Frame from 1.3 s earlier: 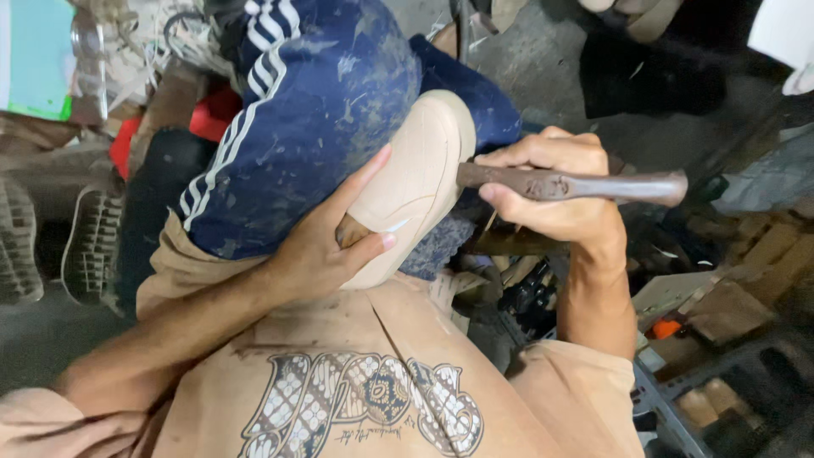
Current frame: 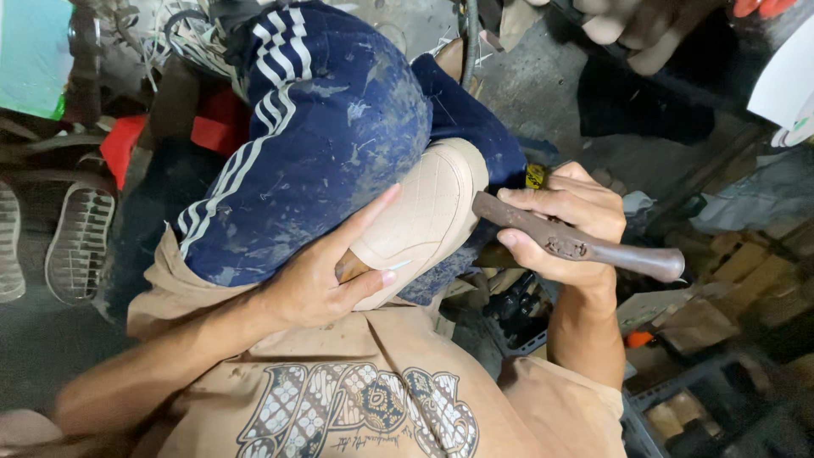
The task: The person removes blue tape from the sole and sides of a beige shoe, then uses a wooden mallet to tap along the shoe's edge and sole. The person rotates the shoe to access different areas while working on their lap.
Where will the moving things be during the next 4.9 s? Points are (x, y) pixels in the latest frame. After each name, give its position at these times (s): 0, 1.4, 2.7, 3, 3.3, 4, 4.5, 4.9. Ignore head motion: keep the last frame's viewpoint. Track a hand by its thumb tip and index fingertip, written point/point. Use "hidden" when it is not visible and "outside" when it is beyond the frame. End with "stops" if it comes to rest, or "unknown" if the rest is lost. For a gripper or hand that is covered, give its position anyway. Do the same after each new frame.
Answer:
beige shoe on wooden last: (415, 224) (431, 240) (414, 203) (402, 186) (400, 186) (401, 196) (425, 185) (429, 186)
cobbler's hammer with metal head: (567, 242) (647, 216) (567, 322) (543, 339) (556, 325) (583, 306) (509, 349) (510, 349)
left hand: (383, 273)/(393, 191) (398, 284)/(415, 197) (487, 242)/(521, 213) (434, 263)/(521, 203) (439, 258)/(518, 206) (427, 207)/(364, 127) (470, 187)/(375, 115) (473, 194)/(375, 118)
right hand: (501, 230)/(509, 195) (579, 234)/(558, 193) (511, 299)/(521, 275) (509, 305)/(528, 277) (515, 290)/(527, 269) (554, 292)/(555, 252) (477, 318)/(498, 292) (477, 313)/(498, 291)

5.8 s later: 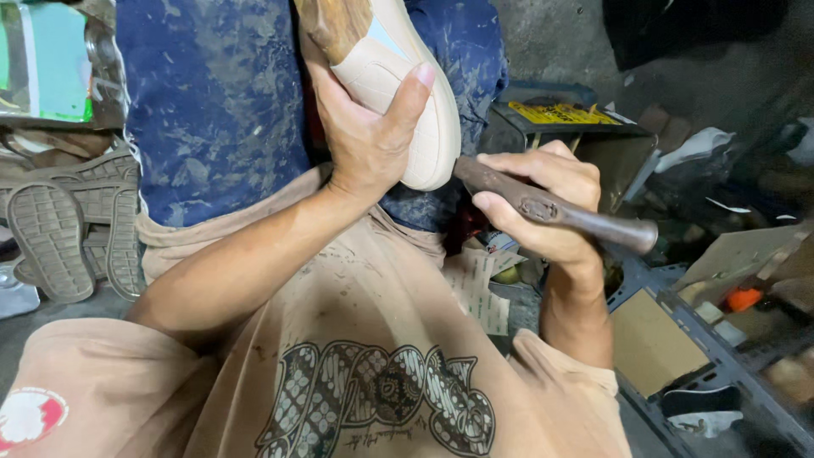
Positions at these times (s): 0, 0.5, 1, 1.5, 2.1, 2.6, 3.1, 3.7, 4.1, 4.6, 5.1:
beige shoe on wooden last: (379, 66) (386, 74) (379, 155) (380, 160) (368, 154) (377, 158) (375, 152) (377, 149) (375, 138) (380, 138) (360, 117)
cobbler's hammer with metal head: (544, 207) (547, 149) (566, 165) (693, 85) (508, 108) (494, 111) (492, 151) (525, 189) (516, 193) (546, 210) (577, 250)
left hand: (424, 73)/(318, 12) (424, 77)/(337, 10) (403, 188)/(387, 124) (386, 202)/(377, 139) (380, 193)/(372, 134) (383, 194)/(380, 137) (382, 188)/(376, 133) (387, 184)/(383, 127) (384, 181)/(377, 122) (386, 176)/(383, 119) (361, 168)/(360, 107)
right hand: (477, 195)/(484, 164) (473, 163)/(473, 148) (534, 168)/(542, 136) (647, 99)/(608, 84) (466, 118)/(477, 141) (446, 114)/(465, 162) (460, 149)/(465, 147) (500, 189)/(461, 204) (484, 200)/(444, 233) (512, 211)/(475, 238) (549, 236)/(504, 265)

